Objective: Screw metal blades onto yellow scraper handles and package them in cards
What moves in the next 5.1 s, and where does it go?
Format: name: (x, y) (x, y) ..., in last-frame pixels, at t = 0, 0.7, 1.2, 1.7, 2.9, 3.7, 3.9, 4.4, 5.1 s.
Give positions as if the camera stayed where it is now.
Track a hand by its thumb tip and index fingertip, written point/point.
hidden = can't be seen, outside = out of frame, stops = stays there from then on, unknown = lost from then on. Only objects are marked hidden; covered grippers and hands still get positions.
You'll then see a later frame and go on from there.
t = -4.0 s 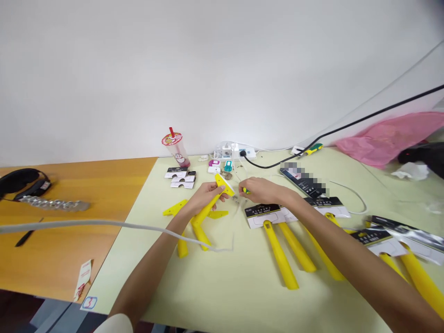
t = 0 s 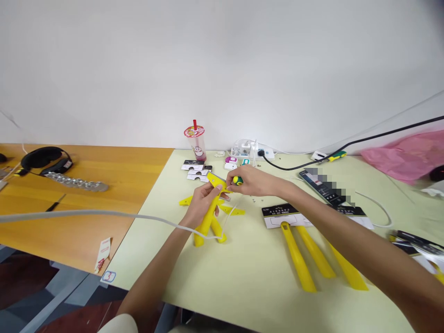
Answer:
yellow scraper with metal blade: (211, 206) (206, 206) (207, 204) (208, 196) (208, 173) (232, 175) (233, 197) (230, 215) (229, 227)
green and yellow screwdriver: (237, 180) (239, 165) (244, 182) (248, 185) (264, 174) (303, 170) (295, 171) (252, 185) (255, 195)
left hand: (225, 185)/(226, 189) (218, 183)/(218, 187) (221, 187)/(213, 186) (215, 188)/(208, 187) (209, 181)/(215, 173) (243, 180)/(238, 168) (251, 178)/(236, 173) (247, 197)/(236, 190) (245, 211)/(236, 201)
right hand: (231, 186)/(231, 190) (233, 179)/(237, 177) (250, 192)/(253, 190) (253, 194)/(257, 192) (251, 177)/(256, 180) (279, 164)/(278, 172) (271, 166)/(272, 172) (252, 184)/(245, 185) (242, 198)/(243, 199)

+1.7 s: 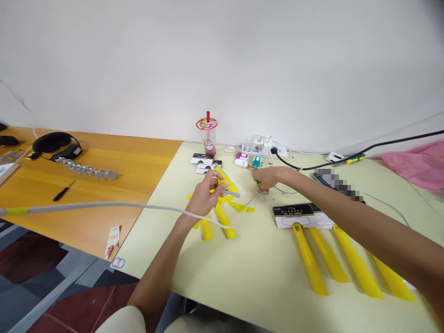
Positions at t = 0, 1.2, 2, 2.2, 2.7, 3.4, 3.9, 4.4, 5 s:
yellow scraper with metal blade: (221, 191) (223, 167) (250, 170) (251, 194) (246, 213) (244, 224) (244, 227) (244, 223) (241, 214)
green and yellow screwdriver: (258, 182) (279, 172) (332, 169) (323, 170) (269, 183) (274, 193) (280, 194) (273, 192) (295, 185)
left hand: (229, 184)/(221, 182) (223, 176)/(229, 167) (262, 176)/(256, 163) (272, 175)/(253, 168) (267, 195)/(252, 186) (263, 210)/(251, 198) (266, 215)/(253, 202) (264, 207)/(251, 199) (253, 196)/(245, 195)
right hand: (264, 191)/(268, 190) (266, 174)/(269, 178) (306, 162)/(302, 170) (297, 163)/(295, 170) (270, 182)/(261, 182) (259, 195)/(259, 196) (262, 198)/(266, 202) (259, 195)/(262, 200) (270, 180)/(276, 192)

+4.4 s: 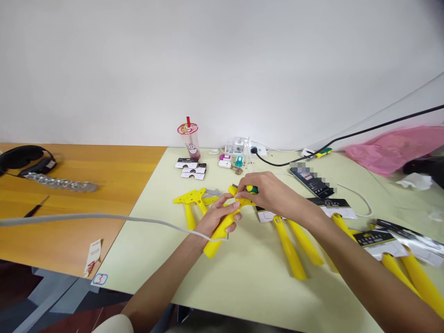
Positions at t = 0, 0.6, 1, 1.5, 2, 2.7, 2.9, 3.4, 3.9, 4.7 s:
yellow scraper with metal blade: (225, 221) (224, 213) (223, 210) (221, 208) (219, 210) (219, 210) (218, 212) (220, 213) (221, 215) (219, 216)
green and yellow screwdriver: (250, 189) (268, 180) (277, 208) (248, 223) (247, 218) (272, 175) (251, 178) (246, 184) (250, 184) (250, 187)
left hand: (241, 203)/(232, 197) (233, 195)/(228, 194) (230, 191)/(224, 192) (226, 191)/(221, 190) (225, 193)/(219, 189) (223, 194)/(217, 189) (226, 197)/(220, 191) (227, 198)/(223, 193) (232, 200)/(223, 200) (228, 201)/(223, 199)
right hand: (238, 192)/(241, 198) (247, 178)/(254, 189) (257, 208)/(256, 210) (243, 226)/(243, 227) (240, 220)/(239, 221) (257, 159)/(264, 161) (228, 182)/(232, 184) (224, 189)/(228, 193) (224, 192)/(232, 194) (220, 194)/(230, 196)

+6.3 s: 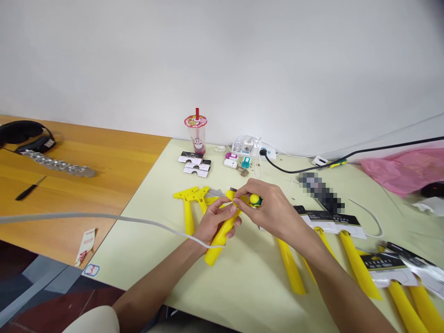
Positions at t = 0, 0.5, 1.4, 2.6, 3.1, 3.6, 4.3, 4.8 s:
yellow scraper with metal blade: (225, 226) (225, 225) (223, 218) (226, 222) (226, 223) (226, 223) (226, 224) (221, 217)
green and yellow screwdriver: (255, 200) (252, 200) (272, 186) hidden (257, 182) (259, 183) (260, 183) (263, 178)
left hand: (237, 208)/(232, 202) (237, 207)/(232, 202) (231, 197)/(224, 196) (237, 201)/(232, 200) (237, 202)/(231, 200) (239, 203)/(232, 202) (239, 204)/(233, 202) (229, 196)/(221, 196)
right hand: (238, 199)/(236, 201) (238, 197)/(238, 201) (256, 181)/(251, 167) unknown

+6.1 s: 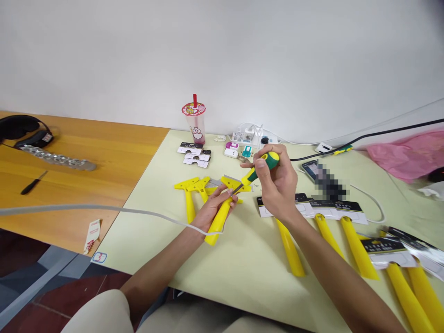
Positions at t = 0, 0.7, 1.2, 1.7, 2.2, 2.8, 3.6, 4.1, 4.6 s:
green and yellow screwdriver: (255, 172) (254, 177) (251, 180) (273, 169) (286, 158) (268, 166) (266, 167) (264, 169) (262, 171)
right hand: (258, 159)/(258, 155) (245, 177)/(246, 164) (238, 186)/(240, 176) (281, 159)/(280, 152) (320, 137)/(305, 149) (285, 146)/(281, 147) (279, 148)/(277, 148) (268, 160)/(269, 154) (248, 168)/(264, 161)

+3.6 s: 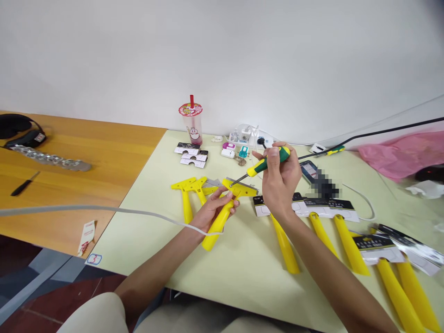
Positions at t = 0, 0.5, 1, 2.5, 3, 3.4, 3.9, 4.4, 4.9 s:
yellow scraper with metal blade: (225, 211) (224, 211) (227, 210) (235, 179) (231, 191) (218, 200) (212, 199) (216, 201) (232, 170)
green and yellow screwdriver: (261, 166) (258, 169) (257, 171) (277, 155) (270, 173) (248, 195) (241, 185) (248, 190) (278, 145)
left hand: (234, 194)/(226, 191) (233, 194)/(226, 190) (235, 195)/(227, 191) (245, 158)/(235, 158) (243, 166)/(231, 171) (231, 180)/(220, 184) (224, 177)/(216, 182) (228, 179)/(220, 183) (246, 140)/(231, 144)
right hand: (273, 148)/(272, 148) (263, 160)/(263, 154) (243, 168)/(259, 161) (284, 147)/(315, 169) (272, 167)/(302, 190) (260, 221)/(257, 224) (251, 219)/(244, 211) (251, 206)/(260, 177) (290, 161)/(278, 150)

